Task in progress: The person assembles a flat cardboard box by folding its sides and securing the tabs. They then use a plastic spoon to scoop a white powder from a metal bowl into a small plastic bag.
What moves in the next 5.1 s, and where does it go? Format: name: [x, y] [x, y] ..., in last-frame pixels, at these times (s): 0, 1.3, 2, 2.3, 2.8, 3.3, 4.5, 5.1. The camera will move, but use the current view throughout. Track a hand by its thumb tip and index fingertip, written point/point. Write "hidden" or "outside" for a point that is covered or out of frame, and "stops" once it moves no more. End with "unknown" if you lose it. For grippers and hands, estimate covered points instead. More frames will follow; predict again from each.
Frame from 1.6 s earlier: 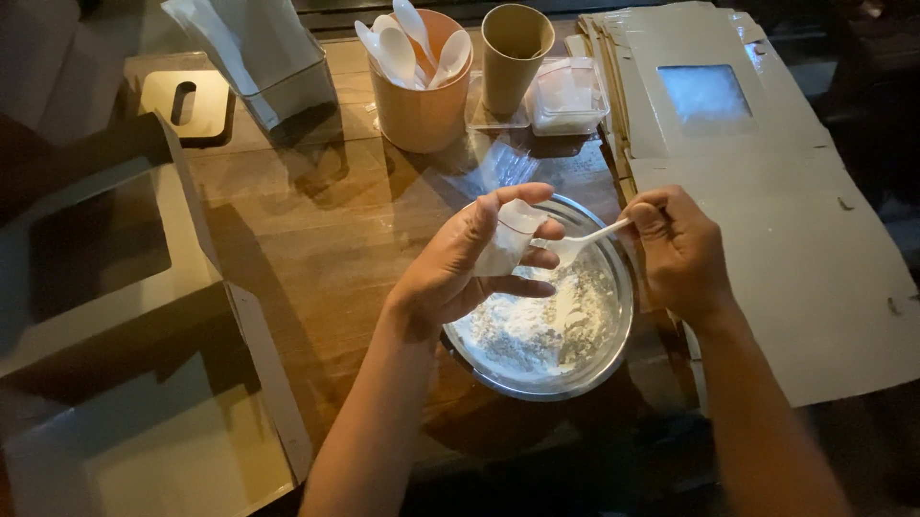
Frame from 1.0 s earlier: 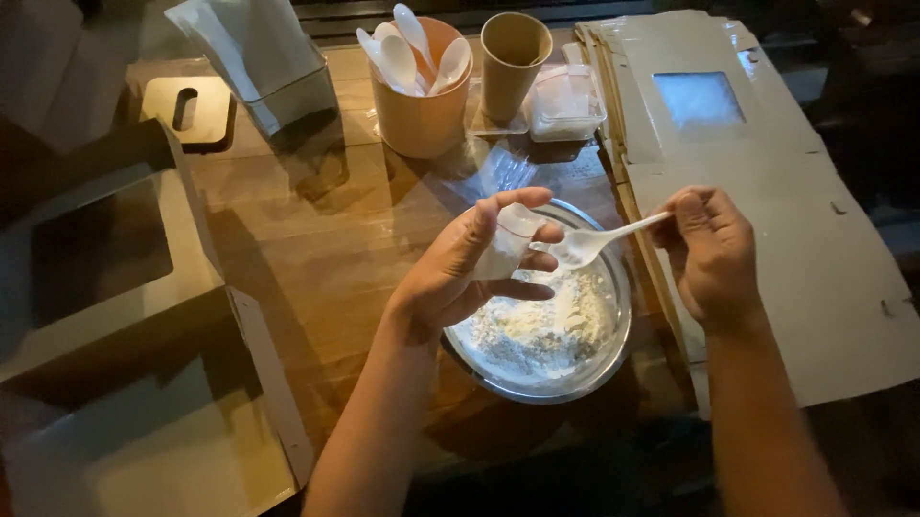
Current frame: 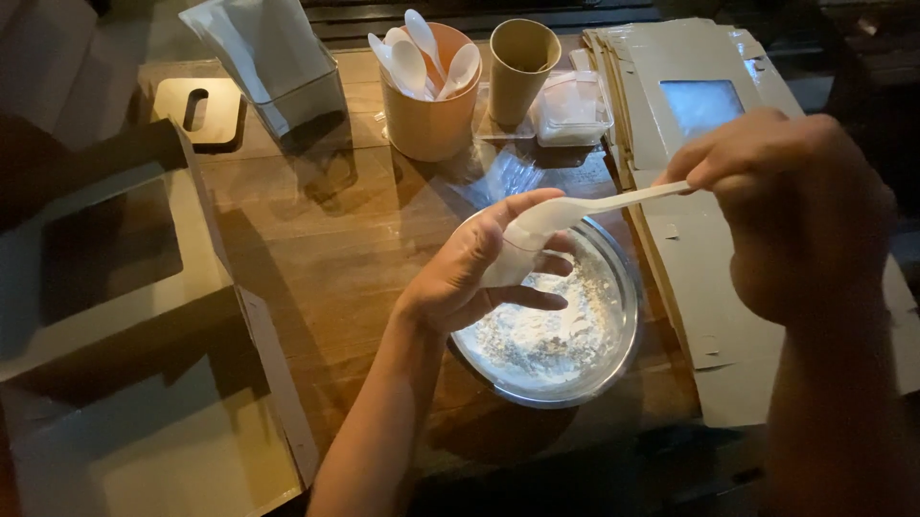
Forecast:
white plastic spoon: [592, 205] [689, 185] [597, 241] [609, 241] [613, 239] [595, 248] [610, 178] [655, 172]
left hand: [491, 228]/[559, 200] [508, 233]/[540, 192] [508, 220]/[538, 189] [507, 220]/[536, 192] [504, 216]/[537, 190] [505, 217]/[539, 189] [496, 224]/[551, 209] [495, 224]/[553, 205]
right hand: [718, 181]/[714, 176] [823, 164]/[799, 157] [644, 213]/[634, 215] [669, 205]/[654, 217] [685, 207]/[665, 216] [646, 215]/[634, 229] [726, 117]/[700, 131] [807, 134]/[787, 138]

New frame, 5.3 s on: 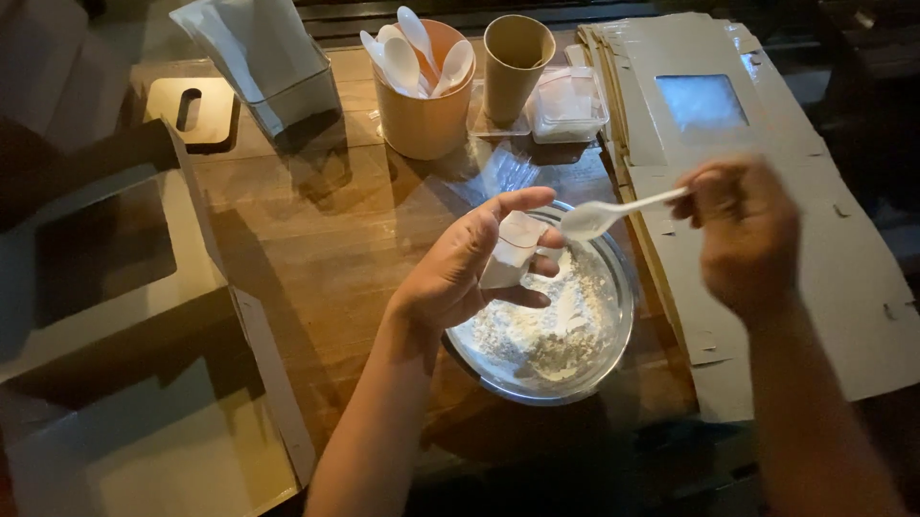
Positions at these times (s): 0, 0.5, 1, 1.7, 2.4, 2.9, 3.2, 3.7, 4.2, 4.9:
white plastic spoon: [625, 207] [585, 244] [612, 240] [615, 183] [651, 197] [611, 265] stops
small clear plastic zip bag: [512, 250] [510, 249] [511, 248] [515, 262] [525, 239] [523, 226] [536, 239] [536, 242] [590, 228] [609, 210]
left hand: [492, 218]/[547, 198] [492, 215]/[546, 198] [492, 215]/[545, 198] [494, 232]/[555, 209] [524, 238]/[540, 184] [528, 232]/[525, 172] [547, 245]/[543, 186] [546, 254]/[543, 185] [528, 227]/[534, 190] [533, 265]/[546, 200]
right hand: [705, 176]/[690, 187] [630, 219]/[619, 223] [685, 207]/[665, 219] [737, 131]/[713, 142] [757, 168]/[734, 178] [648, 241]/[641, 246] [652, 245]/[651, 219] [543, 282]/[545, 242] [604, 261]/[610, 250] [613, 241]/[627, 228]

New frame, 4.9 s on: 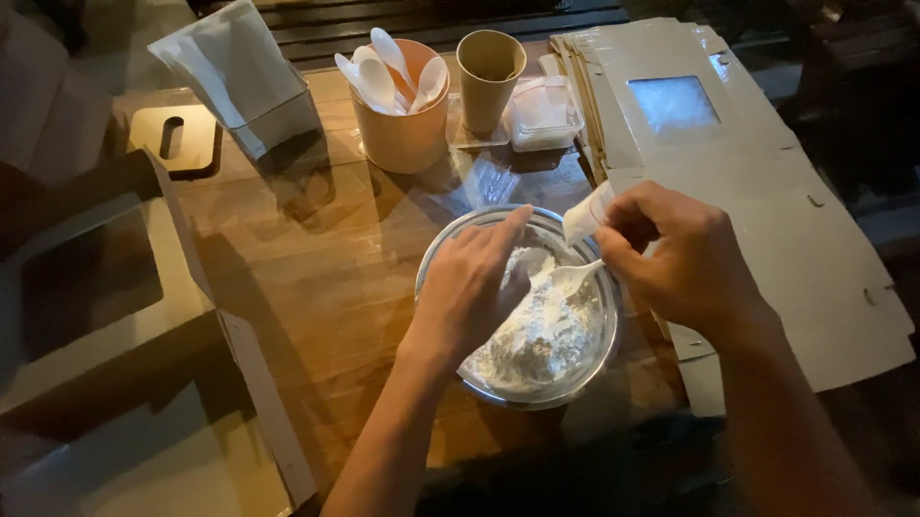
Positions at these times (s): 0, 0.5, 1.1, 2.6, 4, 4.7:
small clear plastic zip bag: [588, 214] [560, 190] [524, 191] [497, 222] [516, 234] [508, 229]
left hand: [518, 271]/[527, 208] [515, 254]/[525, 204] [507, 246]/[517, 203] [499, 217]/[495, 199] [503, 223]/[505, 218] [505, 226]/[501, 221]
right hand: [594, 243]/[606, 230] [574, 200]/[575, 196] [536, 186]/[536, 195] [523, 210]/[513, 210] [532, 226]/[532, 225] [517, 217]/[517, 222]

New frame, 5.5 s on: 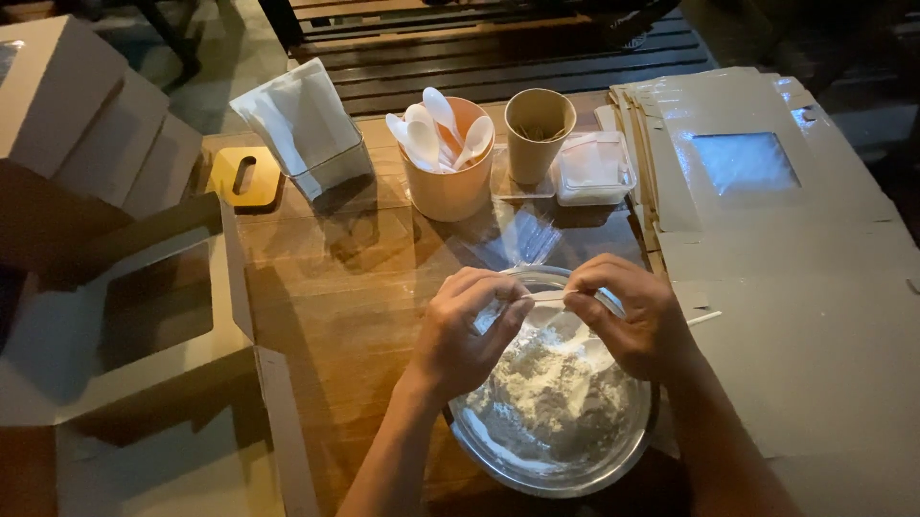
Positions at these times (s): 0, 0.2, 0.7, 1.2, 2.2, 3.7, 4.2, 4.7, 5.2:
small clear plastic zip bag: [546, 307] [547, 304] [545, 313] [547, 309] [549, 310] [552, 322] [548, 323] [553, 315] [561, 323]
left hand: [524, 302]/[525, 298] [522, 300]/[527, 296] [536, 305]/[538, 307] [526, 300]/[525, 297] [531, 306]/[527, 304] [542, 318]/[543, 320] [539, 314]/[541, 311] [535, 308]/[535, 303] [547, 315]/[547, 310]
right hand: [569, 291]/[566, 298] [569, 290]/[565, 297] [551, 305]/[550, 303] [572, 292]/[568, 297] [575, 292]/[569, 300] [565, 304]/[556, 313] [552, 311]/[551, 312] [579, 305]/[575, 310] [583, 310]/[574, 313]

